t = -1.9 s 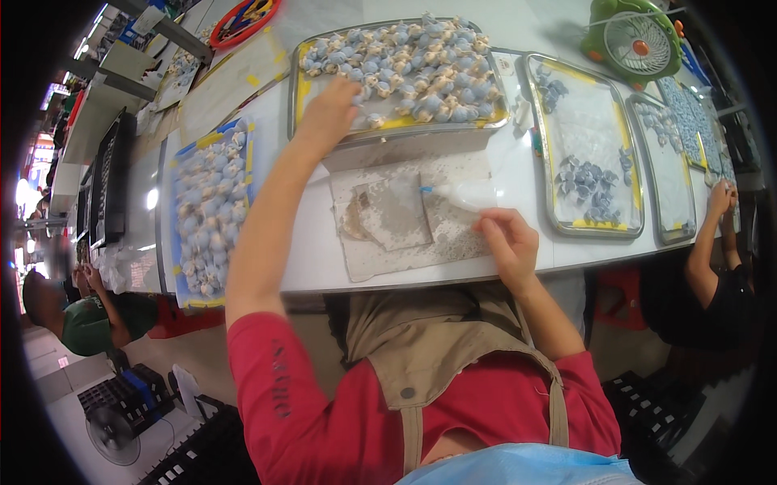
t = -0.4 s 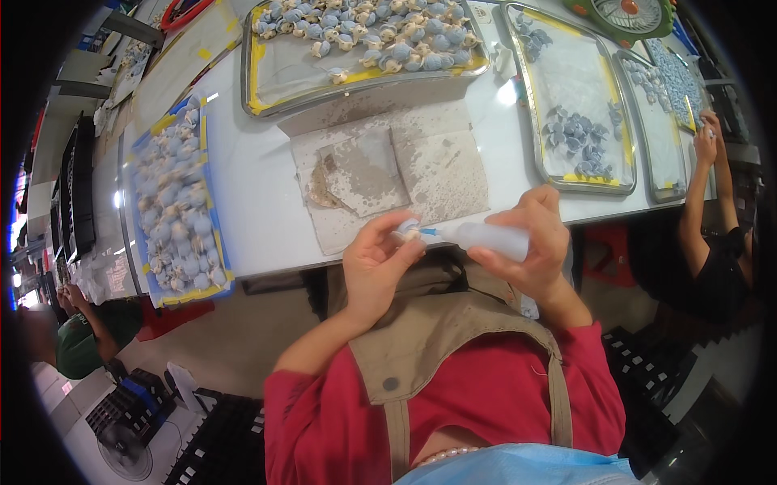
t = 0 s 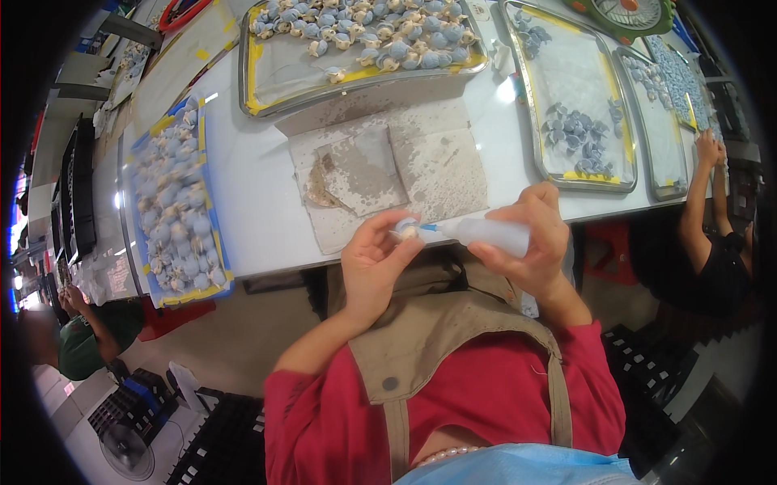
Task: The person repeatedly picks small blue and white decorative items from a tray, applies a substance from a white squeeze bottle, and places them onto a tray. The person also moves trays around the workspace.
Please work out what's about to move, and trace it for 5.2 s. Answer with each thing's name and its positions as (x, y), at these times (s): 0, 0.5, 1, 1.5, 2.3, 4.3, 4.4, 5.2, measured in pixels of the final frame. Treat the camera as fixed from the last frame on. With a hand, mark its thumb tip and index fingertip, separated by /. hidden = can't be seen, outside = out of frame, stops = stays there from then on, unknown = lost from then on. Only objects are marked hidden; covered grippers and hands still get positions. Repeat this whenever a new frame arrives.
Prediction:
white squeeze bottle with blue nozzle: (488, 235) (490, 233) (487, 197) (448, 147) stops
small blue and cream figurine: (407, 229) (407, 230) (397, 228) (408, 248) (424, 221) (424, 237) (429, 245) (436, 255)
small blue plastic shell piece: hidden hidden hidden hidden (440, 226) (425, 238) (430, 246) (437, 256)
left hand: (415, 242)/(405, 214) (413, 240)/(405, 216) (398, 239)/(391, 215) (397, 262)/(405, 227) (425, 239)/(419, 203) (427, 252)/(427, 222) (429, 261)/(427, 226) (433, 269)/(439, 242)
right hand: (476, 243)/(500, 221) (476, 240)/(497, 219) (475, 204)/(490, 184) (537, 111)/(537, 106) (444, 234)/(452, 213) (447, 244)/(453, 236) (446, 245)/(449, 210) (437, 269)/(416, 228)

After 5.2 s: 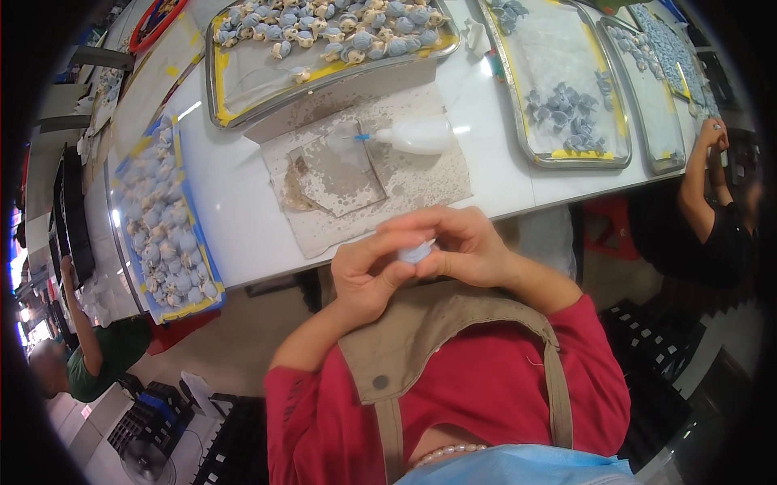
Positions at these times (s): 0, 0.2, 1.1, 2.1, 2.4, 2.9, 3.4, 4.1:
white squeeze bottle with blue nozzle: (416, 136) (416, 136) (416, 136) (416, 136) (416, 143) (474, 223) (466, 243) (471, 231)
small blue and cream figurine: (414, 252) (406, 250) (336, 208) hidden hidden hidden hidden hidden
small blue and cream figurine: hidden hidden hidden hidden (351, 199) (387, 227) stops
small blue plastic shell piece: (415, 253) (406, 251) (336, 208) hidden hidden hidden hidden hidden
left hand: (412, 268)/(417, 238) (404, 274)/(404, 233) (341, 219)/(325, 194) (283, 57)/(279, 40) (353, 212)/(348, 173) (396, 240)/(384, 209) (401, 245)/(387, 213) (394, 239)/(381, 213)
right hand: (417, 267)/(391, 227) (422, 260)/(393, 218) (424, 212)/(409, 187) (440, 135)/(448, 104) (425, 157)/(432, 125) (472, 226)/(490, 195) (453, 244)/(483, 213) (457, 233)/(483, 209)

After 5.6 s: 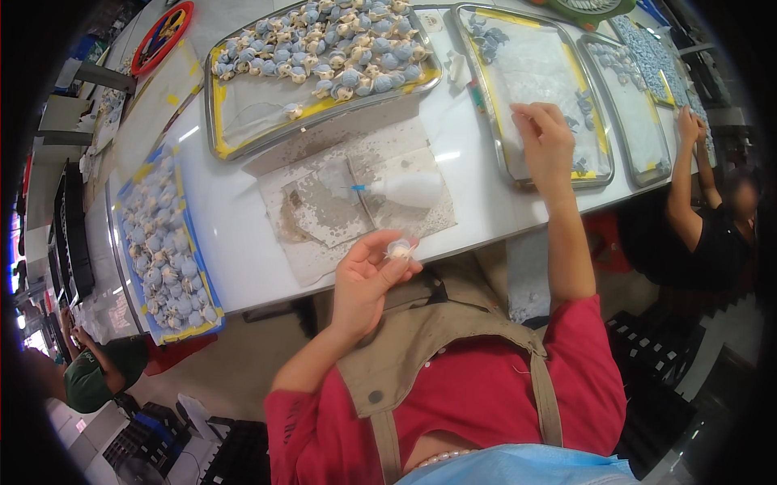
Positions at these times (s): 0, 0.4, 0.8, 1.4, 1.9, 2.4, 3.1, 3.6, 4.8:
white squeeze bottle with blue nozzle: (410, 189) (410, 189) (410, 189) (410, 189) (410, 189) (410, 189) (410, 189) (410, 189) (432, 187)
small blue and cream figurine: (398, 251) (392, 241) (393, 249) (395, 253) (404, 269) (407, 277) (398, 278) hidden hidden
small blue and cream figurine: (294, 110) (294, 110) (294, 110) (294, 110) (294, 110) (294, 110) (294, 110) (294, 110) (376, 246)
small blue plastic shell piece: hidden (399, 252) (393, 253) (395, 256) (404, 270) (407, 278) (399, 280) hidden hidden
left hand: (403, 263)/(396, 230) (404, 262)/(389, 222) (401, 266)/(389, 228) (401, 268)/(395, 238) (406, 286)/(404, 249) (409, 291)/(411, 265) (397, 287)/(395, 261) (147, 195)/(141, 188) (379, 255)/(379, 227)
right hand: (518, 122)/(516, 110) (419, 251)/(412, 235) (417, 259)/(408, 242) (422, 265)/(411, 250) (412, 282)/(385, 236) (410, 289)/(384, 257) (410, 276)/(378, 249) (432, 187)/(425, 174) (428, 202)/(438, 178)

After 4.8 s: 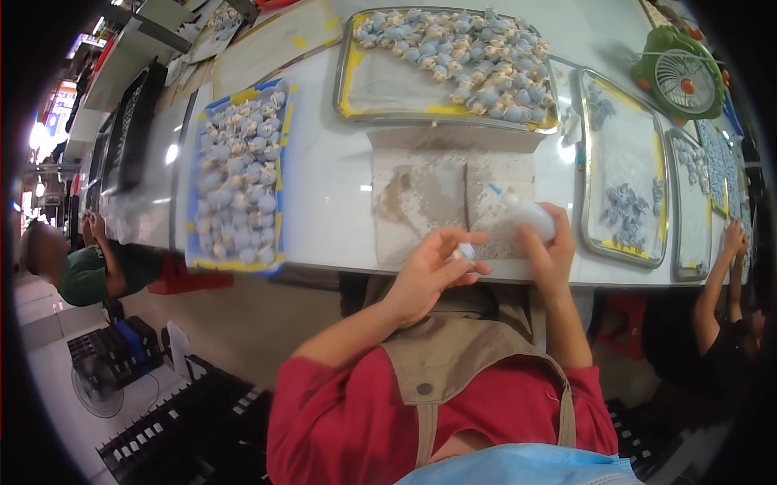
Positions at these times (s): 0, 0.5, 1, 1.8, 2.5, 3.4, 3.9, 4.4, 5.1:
white squeeze bottle with blue nozzle: (531, 217) (550, 274) (534, 276) (540, 271) (504, 195) stops
small blue and cream figurine: (465, 251) (463, 255) (462, 257) (464, 256) (456, 250) (487, 269) (480, 259) (479, 263) (490, 284)
small blue plastic shell piece: hidden hidden hidden hidden hidden hidden (480, 262) (478, 265) (489, 285)
left hand: (467, 260)/(473, 235) (469, 268)/(465, 237) (470, 272)/(467, 241) (466, 270)/(463, 243) (456, 268)/(451, 236) (487, 280)/(489, 245) (478, 271)/(483, 242) (478, 277)/(482, 246) (485, 297)/(494, 272)
right hand: (519, 229)/(533, 211) (538, 278)/(559, 259) (518, 279)/(544, 263) (523, 273)/(548, 262) (568, 197)/(575, 191) (511, 276)/(487, 251) (504, 277)/(501, 255) (500, 277)/(501, 267) (489, 300)/(482, 259)

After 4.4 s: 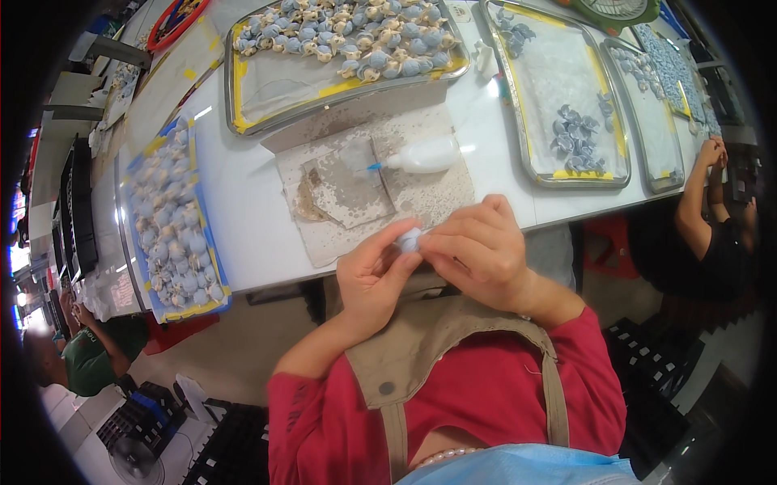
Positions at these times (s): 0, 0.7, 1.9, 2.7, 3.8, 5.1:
blue plastic tray of figurines: (172, 223) (172, 223) (172, 223) (180, 224) (214, 280) (586, 159)
small blue and cream figurine: (409, 240) (425, 261) (298, 265) hidden hidden hidden
small blue plastic shell piece: (409, 242) (425, 262) (298, 265) hidden hidden hidden
left hand: (415, 255)/(410, 220) (423, 277)/(427, 246) (291, 272)/(277, 253) (147, 271)/(145, 269) (211, 351)/(221, 321) (514, 180)/(520, 167)
right hand: (437, 249)/(431, 240) (429, 279)/(408, 236) (359, 262)/(337, 231) (233, 267)/(226, 247) (301, 304)/(285, 266) (643, 174)/(643, 173)

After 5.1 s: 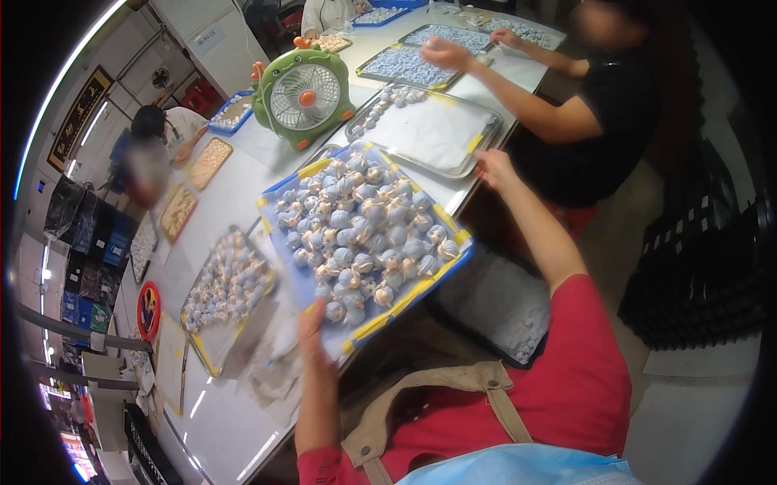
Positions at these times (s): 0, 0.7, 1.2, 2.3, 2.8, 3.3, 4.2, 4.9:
blue plastic tray of figurines: (361, 235) (405, 166) (421, 146) (412, 151) stops
metal tray with white liner and yellow tape: (425, 129) (517, 203) (545, 253) (505, 313) (493, 302) (492, 298) (470, 251) (243, 456)
left hand: (320, 298)/(333, 284) (366, 202)/(377, 192) (403, 170)/(409, 162) (318, 273)/(312, 244) (272, 339)/(267, 316) (281, 351)/(282, 335) (287, 379)/(310, 352) outside
right hand: (476, 152)/(478, 151) (575, 224)/(563, 226) (605, 289)/(594, 288) (540, 330)/(541, 332) (528, 311)/(537, 304) (530, 302)/(540, 295) (574, 266)/(564, 232) (267, 320)/(262, 320)

